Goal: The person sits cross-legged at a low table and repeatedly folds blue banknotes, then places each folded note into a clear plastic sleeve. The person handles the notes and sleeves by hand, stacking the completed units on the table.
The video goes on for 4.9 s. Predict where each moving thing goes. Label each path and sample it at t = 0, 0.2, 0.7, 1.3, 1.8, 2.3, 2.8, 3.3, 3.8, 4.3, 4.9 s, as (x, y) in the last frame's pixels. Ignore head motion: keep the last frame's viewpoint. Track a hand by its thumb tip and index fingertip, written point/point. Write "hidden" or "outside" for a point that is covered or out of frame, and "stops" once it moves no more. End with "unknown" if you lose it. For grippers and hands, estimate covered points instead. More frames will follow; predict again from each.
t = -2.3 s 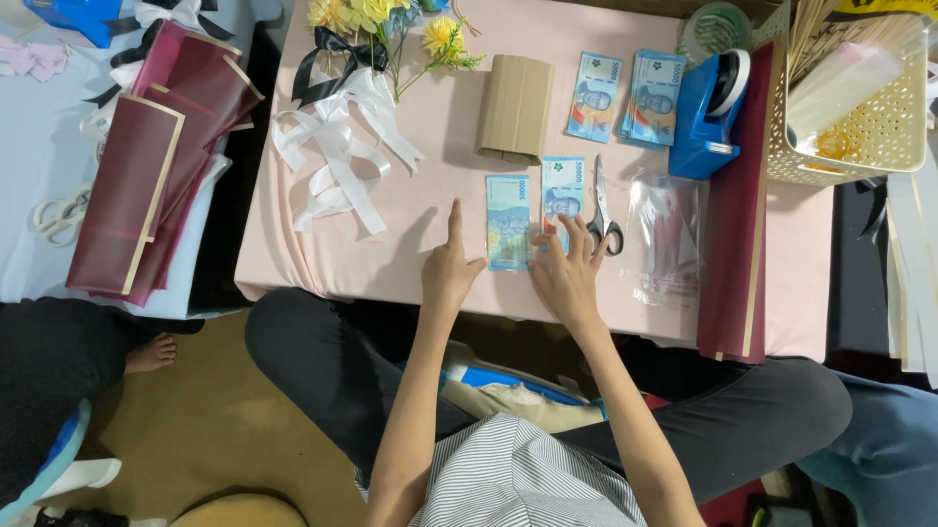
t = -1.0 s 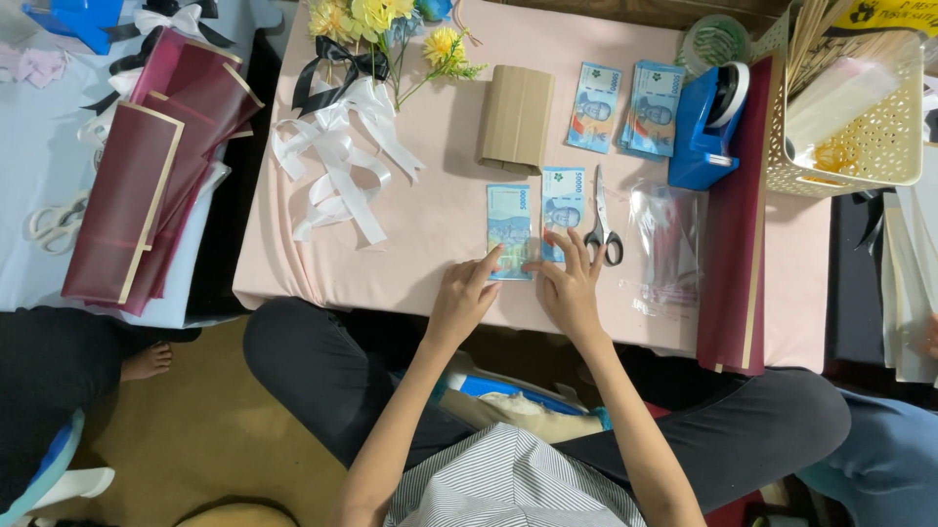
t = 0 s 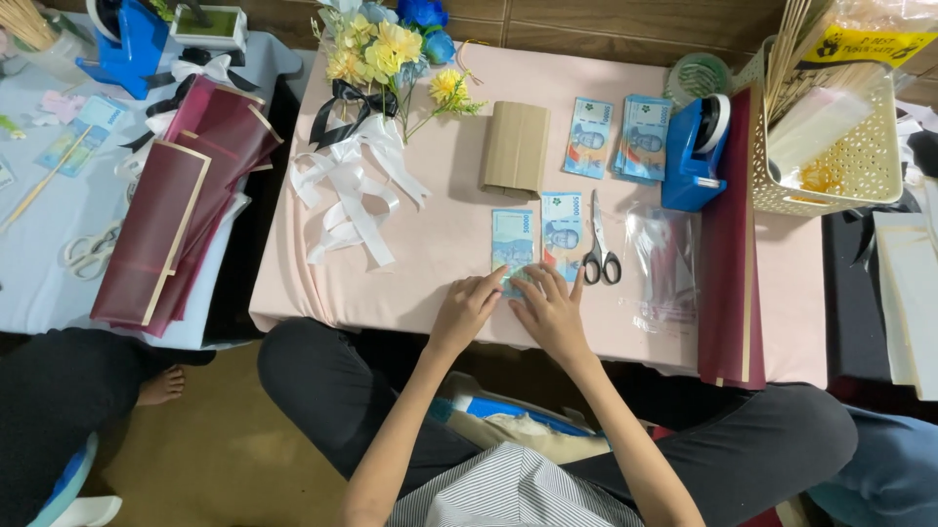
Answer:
blue banknote in clear sleeve: (511, 250) (512, 248) (551, 241) (570, 223) (591, 135) stops
clear plastic sleeve: (663, 266) (663, 266) (663, 266) (663, 266) (663, 266) (663, 266) (663, 266) (657, 256) (660, 261) (549, 246) (514, 266)
left hand: (497, 295)/(510, 268) (506, 278)/(515, 254) (512, 245)/(497, 213) (494, 225)/(496, 212) (496, 230)/(499, 222) (495, 229)/(499, 221) (498, 235)/(499, 224) (509, 246)/(507, 228) (515, 257)/(520, 243) (525, 260)/(541, 246) (487, 235)/(499, 216)
right hand: (510, 302)/(513, 281) (518, 288)/(516, 280) (594, 251)/(600, 233) (601, 234)/(599, 228) (607, 147)/(606, 139) (596, 148)/(595, 138) (600, 173)/(594, 163) (653, 279)/(653, 263) (660, 275)/(656, 266) (576, 271)/(567, 260) (527, 261)/(535, 236)

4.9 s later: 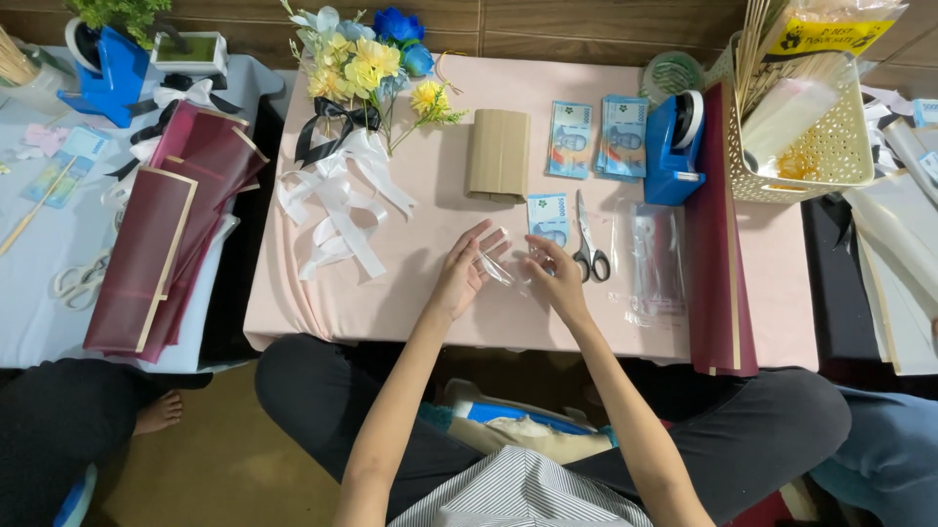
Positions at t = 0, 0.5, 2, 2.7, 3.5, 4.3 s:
blue banknote: (548, 230) (548, 230) (548, 230) (548, 230) (545, 237) (573, 235)
clear plastic sleeve: (507, 268) (479, 257) (496, 257) (488, 261) (486, 254) (487, 249)
left hand: (477, 238)/(488, 218) (497, 252)/(487, 228) (494, 243)/(498, 228) (498, 252)/(494, 241) (495, 244)/(488, 230) (492, 243)/(487, 229)
right hand: (519, 261)/(525, 236) (521, 263)/(522, 244) (526, 255)/(526, 253) (548, 253)/(547, 250) (558, 255)/(566, 254) (588, 251)/(596, 249)

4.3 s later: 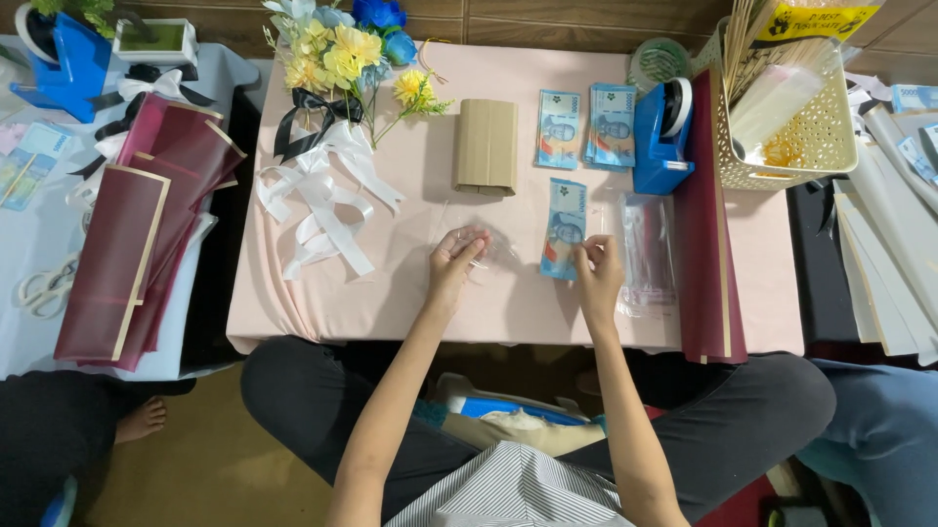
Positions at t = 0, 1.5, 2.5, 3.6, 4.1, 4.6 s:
blue banknote: (564, 230) (526, 271) (520, 272) (510, 261) (498, 268) (497, 262)
clear plastic sleeve: (476, 246) (452, 234) (465, 240) (484, 244) (485, 256) (487, 255)
left hand: (482, 241)/(476, 226) (466, 230)/(459, 217) (486, 242)/(478, 218) (502, 250)/(496, 239) (493, 238)/(490, 228) (495, 239)/(494, 241)
right hand: (580, 246)/(588, 244) (538, 268)/(528, 267) (532, 268)/(524, 267) (526, 256)/(516, 256) (514, 261)/(506, 260) (515, 255)/(505, 255)

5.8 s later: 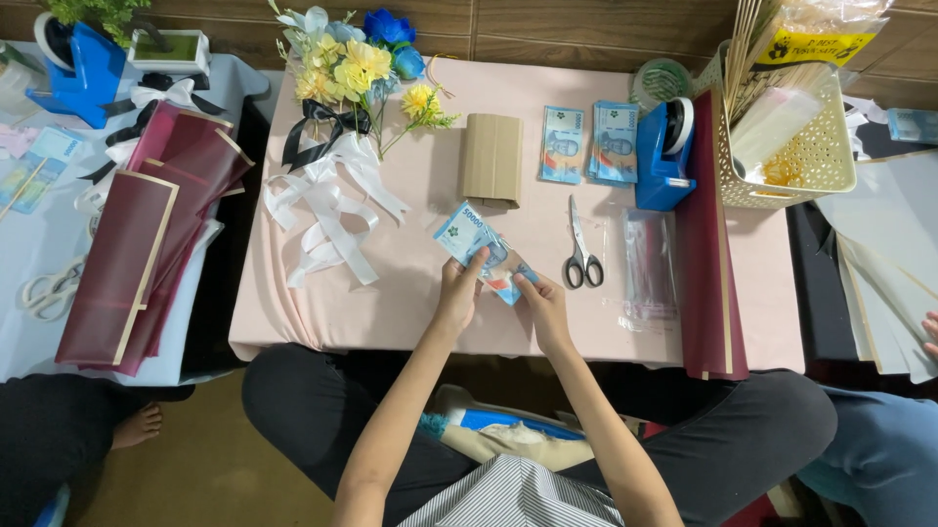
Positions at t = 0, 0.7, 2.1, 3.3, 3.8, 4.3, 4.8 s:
blue banknote: (485, 253) (476, 245) (495, 256) (511, 253) stops
clear plastic sleeve: (482, 252) (476, 245) (495, 256) (511, 253) stops
left hand: (493, 241)/(491, 234) (496, 237)/(495, 240) (484, 245)/(478, 236) (473, 248)/(472, 237) (470, 247)/(470, 236) (478, 252)/(475, 238) (477, 252)/(474, 243)
right hand: (504, 264)/(511, 289) (507, 266)/(499, 260) (526, 266)/(527, 265) (535, 257)/(542, 266) (540, 260)/(542, 260) stops

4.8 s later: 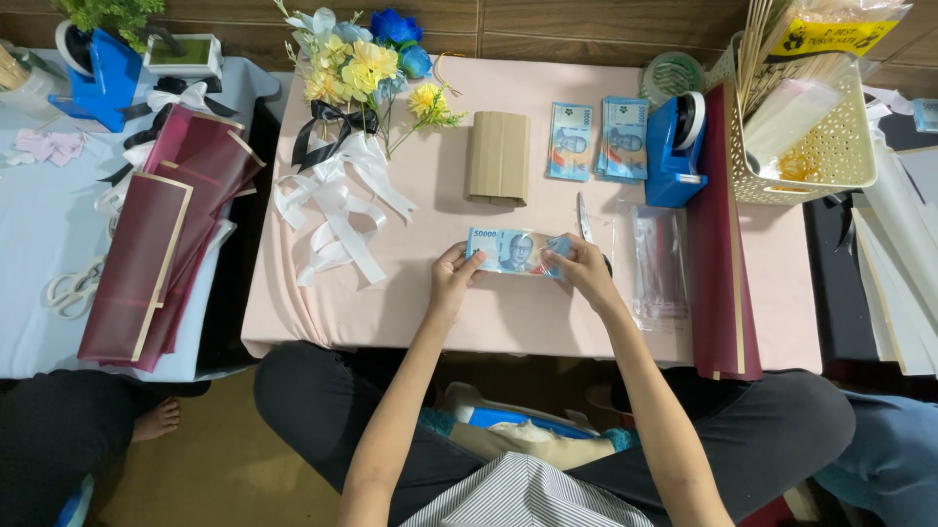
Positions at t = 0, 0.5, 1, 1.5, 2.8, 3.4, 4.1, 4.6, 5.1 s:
right hand: (543, 253)/(551, 256) (548, 251)/(555, 255) (542, 249)/(546, 245) (550, 254)/(552, 234) (541, 254)/(546, 244) (544, 252)/(555, 260) (544, 256)/(560, 266) (546, 256)/(557, 264) (544, 257)/(551, 264)

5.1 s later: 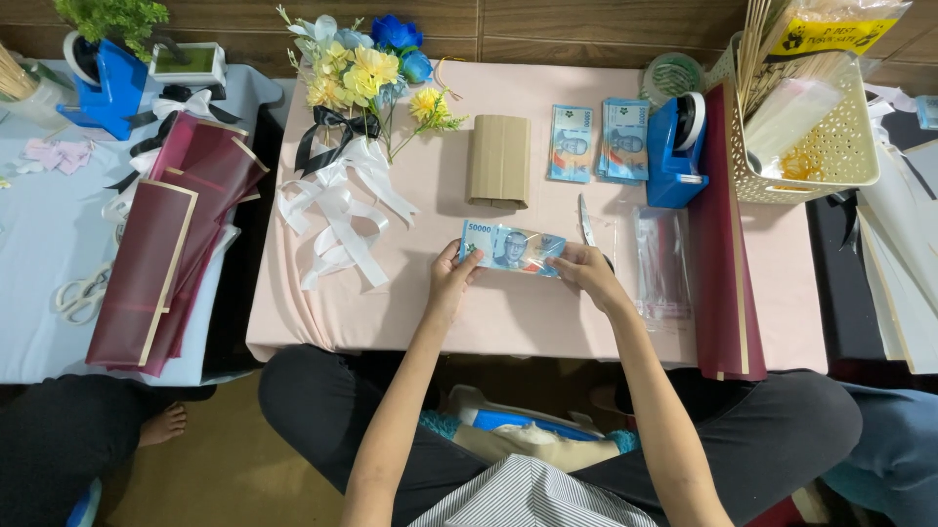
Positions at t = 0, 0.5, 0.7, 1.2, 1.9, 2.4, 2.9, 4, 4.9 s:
blue banknote: (511, 249) (505, 245) (500, 245) (481, 238) (494, 246) (515, 279) (501, 268) hidden (478, 254)
clear plastic sleeve: (514, 249) (509, 245) (504, 245) (486, 239) (498, 247) (515, 275) (501, 265) hidden (478, 251)
left hand: (482, 249)/(477, 236) (476, 246)/(469, 235) (468, 241)/(463, 233) (498, 261)/(494, 260) (523, 281)/(521, 257) (512, 241)/(519, 229) (512, 250)/(520, 246) (518, 261)/(512, 266) (465, 230)/(479, 225)
right hand: (545, 259)/(551, 266) (553, 251)/(548, 249) (548, 253)/(544, 257) (541, 246)/(534, 246) (540, 248)/(545, 223) (523, 240)/(514, 235) (512, 244)/(507, 242) (513, 244)/(516, 249) (575, 200)/(575, 208)

